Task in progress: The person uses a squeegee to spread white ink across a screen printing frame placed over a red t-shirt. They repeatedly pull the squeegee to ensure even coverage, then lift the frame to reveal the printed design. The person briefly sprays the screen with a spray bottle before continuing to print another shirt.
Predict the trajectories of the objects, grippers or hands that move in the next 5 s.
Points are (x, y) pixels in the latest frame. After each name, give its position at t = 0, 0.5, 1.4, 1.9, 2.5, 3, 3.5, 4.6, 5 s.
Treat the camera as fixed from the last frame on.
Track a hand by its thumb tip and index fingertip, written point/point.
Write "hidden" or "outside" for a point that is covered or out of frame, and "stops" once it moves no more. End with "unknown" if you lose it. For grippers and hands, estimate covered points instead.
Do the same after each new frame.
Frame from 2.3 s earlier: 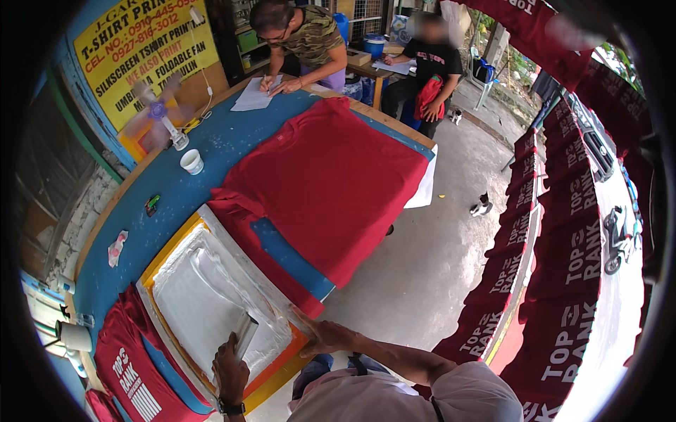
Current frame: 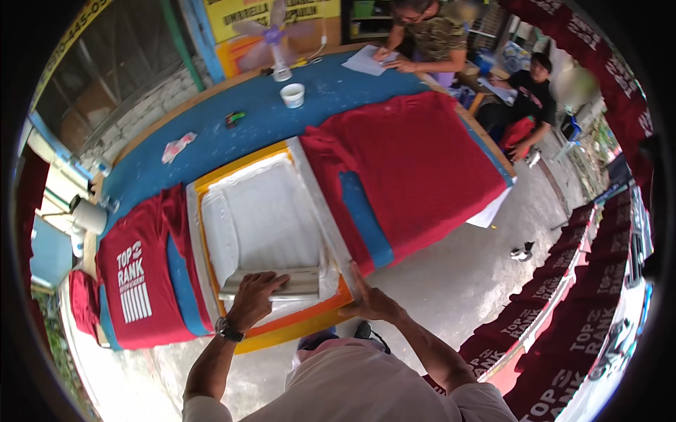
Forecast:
metal squeegee: (270, 285) (264, 270) (259, 272) (268, 293) (276, 277) (244, 196) (245, 188) (276, 285) (284, 282)
left hand: (268, 297)/(287, 277) (255, 281)/(269, 259) (247, 286)/(258, 259) (265, 303)/(280, 275) (280, 286)/(287, 263) (244, 204)/(257, 186) (235, 196)/(249, 177) (266, 298)/(279, 273) (268, 299)/(283, 276)
right hand: (343, 314)/(360, 264) (331, 309)/(346, 260) (331, 311)/(346, 260) (342, 311)/(358, 258) (343, 315)/(363, 263) (346, 321)/(366, 274) (341, 319)/(357, 273) (334, 308)/(348, 260) (330, 303)/(344, 257)

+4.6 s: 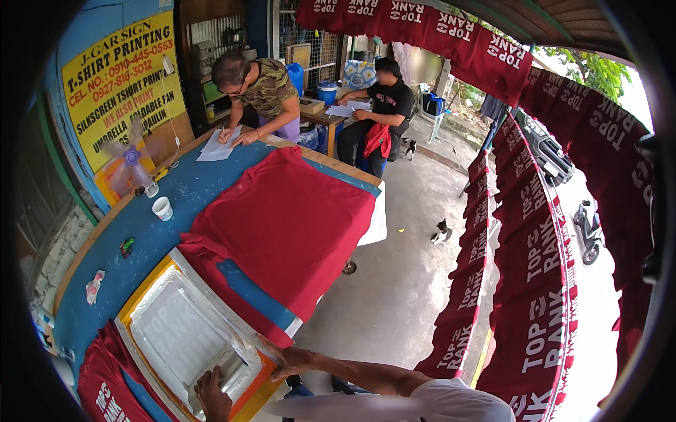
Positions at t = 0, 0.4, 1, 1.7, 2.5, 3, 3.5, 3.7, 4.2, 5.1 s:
metal squeegee: (219, 379) (221, 373) (216, 377) (192, 364) (198, 372) (196, 373) (193, 373) (193, 374) (212, 385) (203, 369)
left hand: (218, 393)/(215, 368) (218, 393)/(218, 369) (211, 391)/(213, 367) (192, 380)/(190, 358) (195, 390)/(193, 364) (192, 391)/(190, 364) (189, 392)/(186, 363) (190, 394)/(186, 365) (214, 403)/(211, 374) (210, 374)/(204, 352)

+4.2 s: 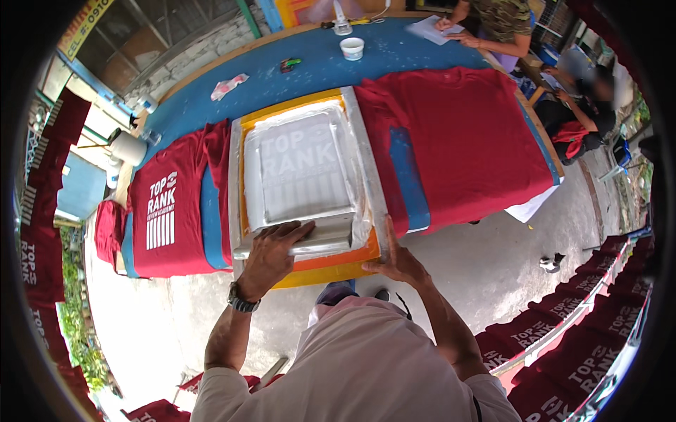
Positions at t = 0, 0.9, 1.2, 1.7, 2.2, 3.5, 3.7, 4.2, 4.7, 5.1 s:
metal squeegee: (301, 233) (300, 210) (293, 144) (285, 129) stops
yellow-edged screen printing frame: (303, 181) (301, 184) (303, 184) (308, 180) (317, 176) (313, 179) stops
left hand: (286, 250)/(311, 223) (302, 219)/(314, 196) (293, 151)/(306, 133) (273, 136)/(289, 121) stops
right hand: (365, 268)/(393, 216) (370, 272)/(397, 225) (368, 275)/(399, 230) (363, 276)/(392, 236) (360, 272)/(384, 227) stops

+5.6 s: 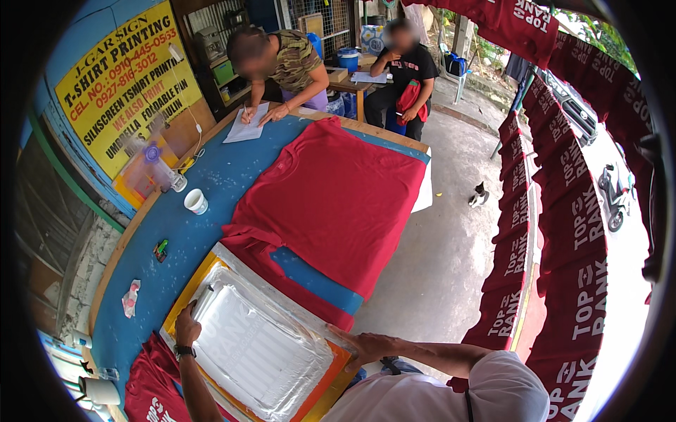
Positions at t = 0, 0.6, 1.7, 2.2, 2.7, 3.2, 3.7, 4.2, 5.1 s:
metal squeegee: (198, 308) (198, 307) (198, 306) (198, 306) (197, 306) (200, 308) (220, 318) (286, 380) (205, 303)
left hand: (193, 321)/(193, 302) (193, 321)/(194, 301) (193, 321)/(194, 300) (194, 320)/(195, 301) (194, 320)/(195, 300) (198, 321)/(199, 301) (220, 333)/(216, 313) (292, 385)/(284, 362) (206, 310)/(209, 289)
right hand: (346, 372)/(332, 325) (348, 371)/(332, 325) (348, 370)/(332, 325) (348, 371)/(333, 325) (348, 370)/(333, 325) (354, 368)/(338, 320) (354, 364)/(338, 314) (352, 363)/(336, 314) (356, 367)/(344, 318)

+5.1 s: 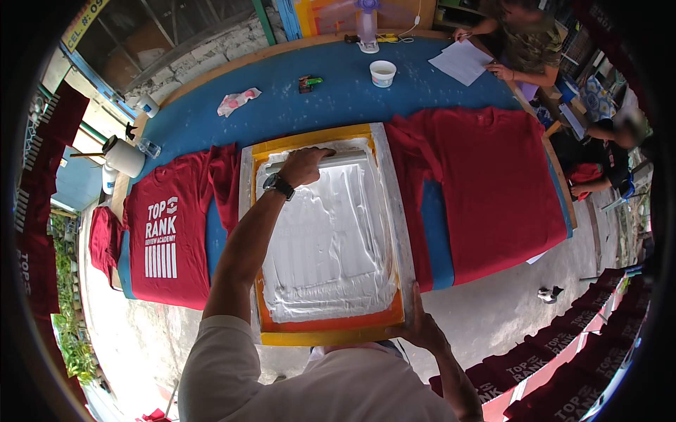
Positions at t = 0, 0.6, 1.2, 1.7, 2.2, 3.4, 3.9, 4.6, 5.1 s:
metal squeegee: (317, 160) (328, 264) (312, 258) (327, 297) (323, 231) (324, 215) (326, 282) stops
left hand: (312, 167)/(332, 152) (324, 287)/(354, 270) (309, 296)/(337, 273) (331, 326)/(348, 305) (322, 244)/(336, 224) (314, 232)/(334, 213) (325, 313)/(343, 293) (339, 322)/(344, 297) (339, 330)/(344, 299)

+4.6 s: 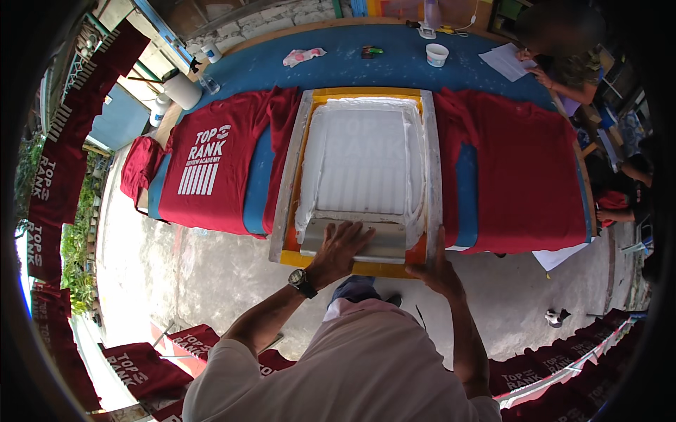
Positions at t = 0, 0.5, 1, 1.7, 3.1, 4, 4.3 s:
metal squeegee: (354, 239) (353, 244) (367, 255) stops
yellow-edged screen printing frame: (360, 176) (361, 174) (361, 173) (363, 174) (445, 155) (542, 193) (535, 186)
left hand: (360, 258)/(372, 230) (359, 267)/(372, 232) (285, 223)/(268, 209) (273, 219)/(272, 231) (305, 204)/(301, 192) (476, 236)/(470, 220) (473, 222)/(457, 236)
right hand: (408, 269)/(443, 231) (407, 269)/(443, 229) (417, 263)/(445, 229) (442, 241)/(447, 235) (519, 245)/(512, 233) (582, 247)/(575, 241) (574, 241)/(569, 236)

